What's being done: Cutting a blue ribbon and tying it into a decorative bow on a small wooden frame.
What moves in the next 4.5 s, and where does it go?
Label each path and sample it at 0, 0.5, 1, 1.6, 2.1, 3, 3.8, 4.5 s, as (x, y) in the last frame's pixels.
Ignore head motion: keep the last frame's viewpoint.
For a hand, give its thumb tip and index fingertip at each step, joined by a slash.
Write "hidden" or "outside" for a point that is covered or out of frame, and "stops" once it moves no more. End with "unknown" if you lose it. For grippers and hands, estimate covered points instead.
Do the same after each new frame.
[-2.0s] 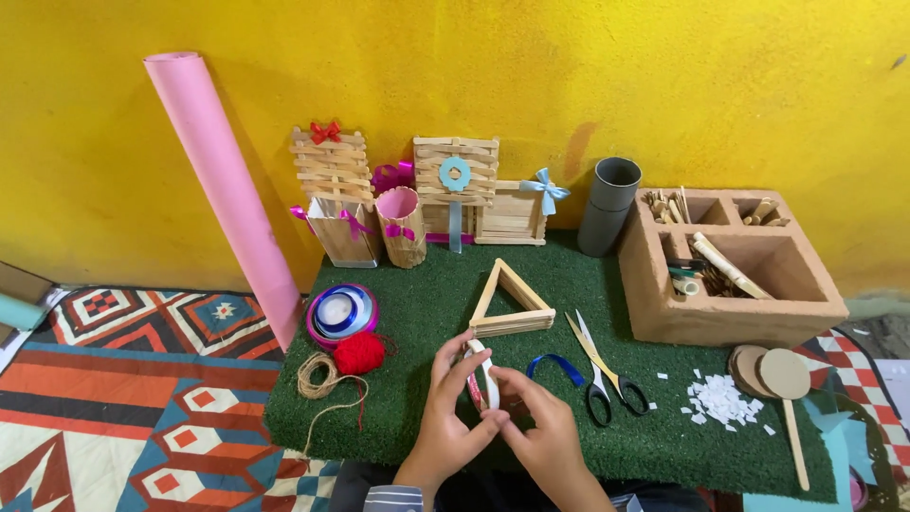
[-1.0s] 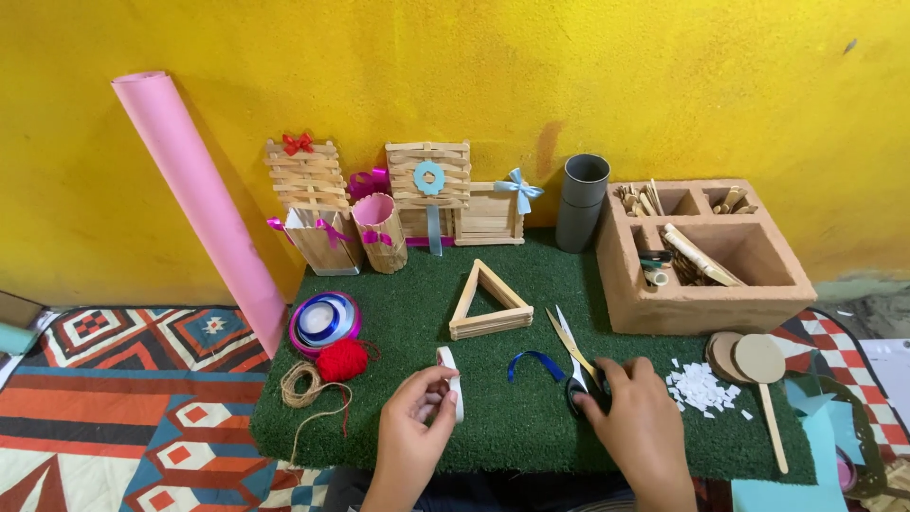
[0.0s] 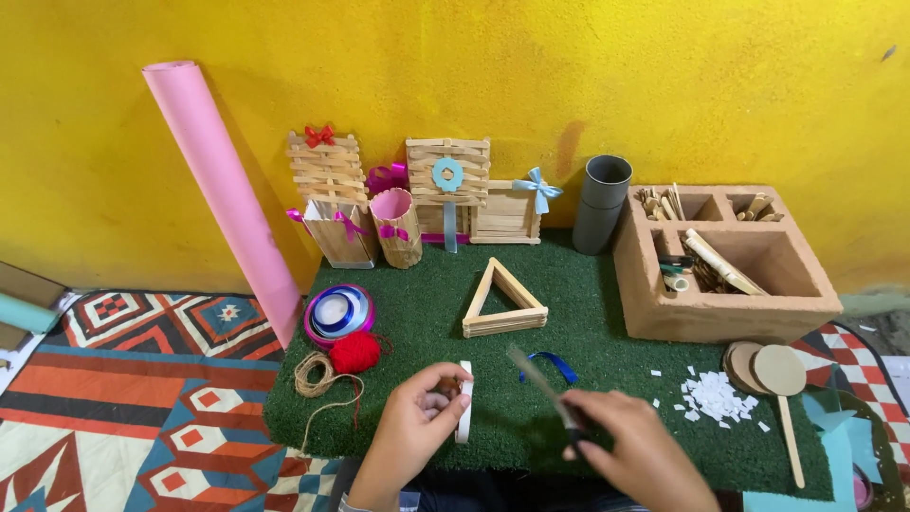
white tape roll: (462, 401) (475, 413) (479, 416) (470, 405) (484, 400) (418, 377) stops
black-handled scissors: (557, 402) (523, 429) (525, 431) (615, 355) stops
left hand: (467, 399)/(473, 384) (479, 430)/(494, 416) (488, 434)/(499, 424) (470, 410)/(480, 401) (490, 409)/(508, 399) (451, 388)/(454, 353) (524, 373)/(533, 369) (529, 376)/(535, 363)
right hand: (578, 451)/(558, 399) (536, 480)/(534, 434) (560, 461)/(537, 435) (595, 391)/(639, 373) (546, 396)/(543, 384) (572, 377)/(572, 354) (578, 385)/(580, 371) (550, 393)/(549, 382)

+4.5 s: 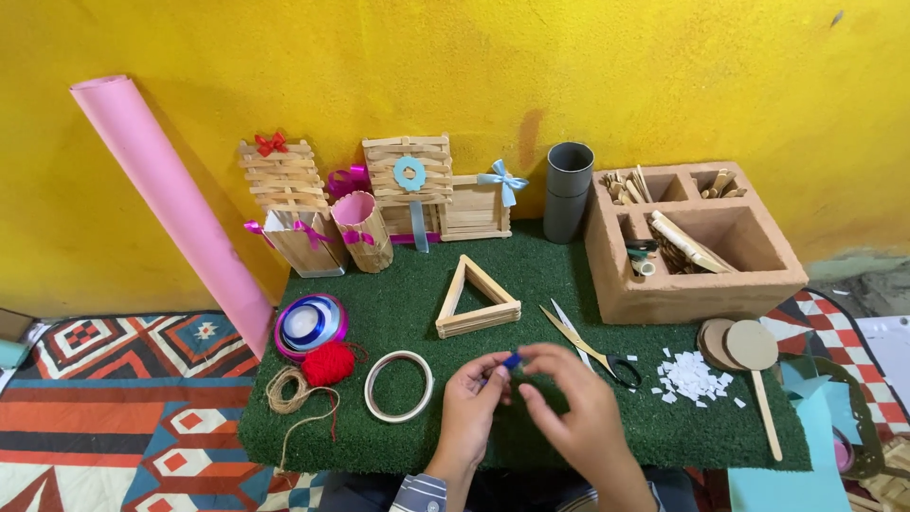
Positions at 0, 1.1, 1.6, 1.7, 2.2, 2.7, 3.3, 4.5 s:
dark blue ribbon piece: (512, 361) (528, 385) (522, 391) (522, 389) (524, 386) (530, 380) (521, 387) (512, 365)
left hand: (507, 371)/(513, 357) (524, 392)/(532, 383) (523, 390)/(530, 385) (522, 389)/(530, 383) (523, 390)/(530, 380) (523, 388)/(528, 386) (527, 392)/(524, 389) (507, 376)/(510, 376)
right hand: (524, 389)/(523, 378) (535, 383)/(533, 390) (533, 383)/(534, 389) (530, 384)/(533, 391) (531, 384)/(534, 388) (532, 382)/(540, 390) (528, 388)/(531, 391) (516, 375)/(516, 372)

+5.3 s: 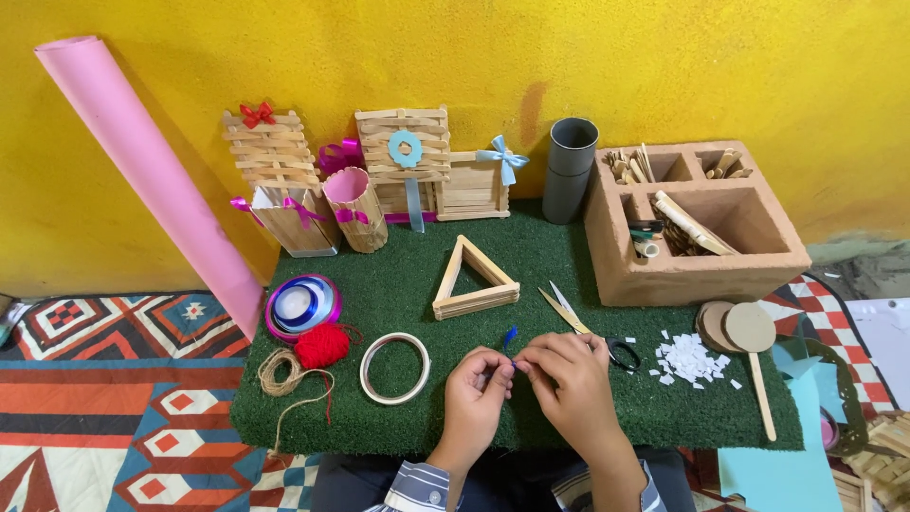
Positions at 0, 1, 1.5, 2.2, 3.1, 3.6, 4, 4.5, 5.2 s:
dark blue ribbon piece: (510, 343) (512, 350) (517, 354) (522, 347) (514, 351) (529, 358) (509, 365) (515, 369) (519, 370)
right hand: (523, 361)/(519, 366) (531, 360)/(519, 368) (524, 361)/(524, 372) (526, 357)/(526, 368) (694, 347)/(689, 342) (559, 357)/(549, 353) (524, 368)/(522, 368) (528, 365)/(529, 372) (527, 365)/(529, 372)

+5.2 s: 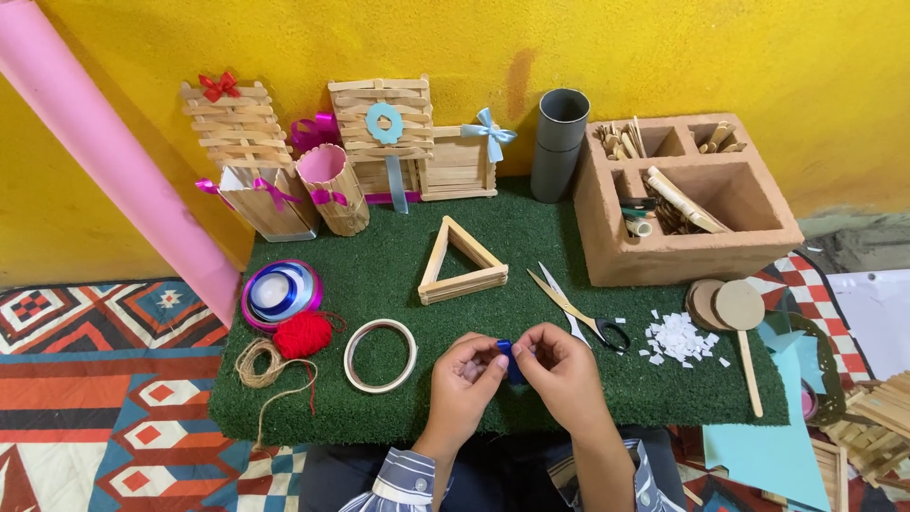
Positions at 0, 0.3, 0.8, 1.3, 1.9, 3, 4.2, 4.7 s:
dark blue ribbon piece: (508, 354) (499, 348) (513, 344) (506, 355) (507, 359) (499, 358) (489, 348) (489, 354)
left hand: (505, 358)/(505, 347) (502, 352)/(509, 347) (491, 346)/(497, 344) (500, 352)/(502, 349) (501, 355)/(503, 350) (494, 348)/(499, 352) (485, 342)/(485, 343) (492, 353)/(496, 332)
right hand: (516, 349)/(518, 356) (514, 348)/(516, 353) (530, 342)/(530, 347) (518, 348)/(514, 342) (516, 351)/(512, 348) (512, 351)/(503, 345) (504, 361)/(496, 362) (521, 348)/(508, 352)

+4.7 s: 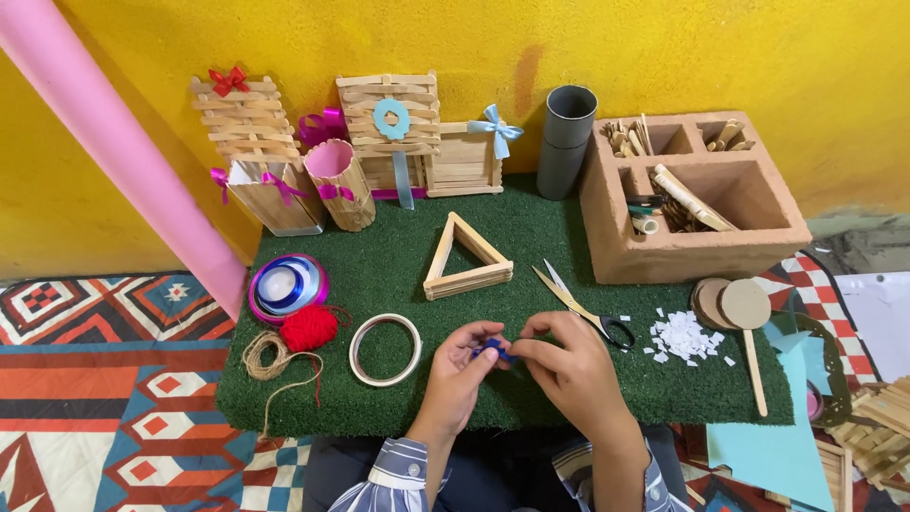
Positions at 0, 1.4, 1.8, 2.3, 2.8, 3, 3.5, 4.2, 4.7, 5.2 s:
black-handled scissors: (576, 307) (576, 307) (576, 307) (576, 307) (576, 307) (575, 305) (585, 318) (527, 366) (535, 357) (533, 354)
dark blue ribbon piece: (495, 348) (504, 338) (506, 340) (506, 340) (492, 331) (486, 324) (494, 315) (493, 307) (515, 318) (514, 316)
left hand: (498, 348)/(502, 328) (493, 344)/(493, 340) (500, 345)/(501, 347) (498, 345)/(497, 338) (489, 339)/(485, 328) (483, 333)/(481, 331) (493, 326)/(488, 329) (488, 316)/(482, 300) (518, 326)/(518, 319) (516, 323)/(517, 318)
right hand: (528, 343)/(515, 347) (520, 335)/(523, 334) (514, 342)/(513, 330) (511, 344)/(515, 338) (578, 357)/(592, 327) (584, 345)/(600, 325) (612, 358)/(607, 330) (507, 419)/(506, 376) (523, 395)/(498, 346) (517, 393)/(511, 374)

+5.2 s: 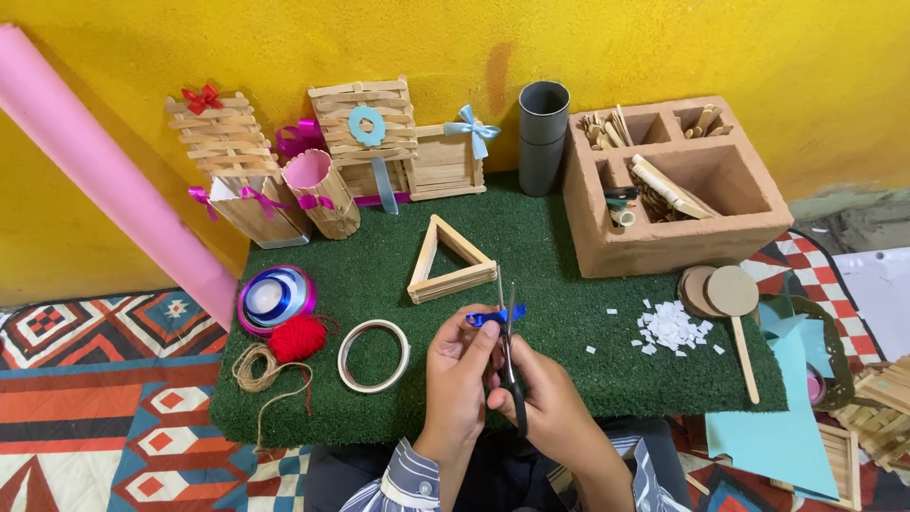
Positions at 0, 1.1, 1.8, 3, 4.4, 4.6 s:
black-handled scissors: (508, 354) (505, 362) (507, 363) (514, 358) (581, 313) (580, 313)
dark blue ribbon piece: (492, 317) (490, 323) (490, 324) (483, 324) (430, 241) (434, 234)
left hand: (494, 324)/(494, 319) (494, 322)/(496, 324) (495, 324)/(495, 322) (500, 326)/(500, 321) (427, 253)/(423, 245) (426, 235)/(427, 234)
right hand: (491, 395)/(491, 376) (487, 401)/(492, 381) (488, 404)/(500, 384) (495, 399)/(504, 382) (594, 358)/(616, 351) (592, 357)/(605, 345)

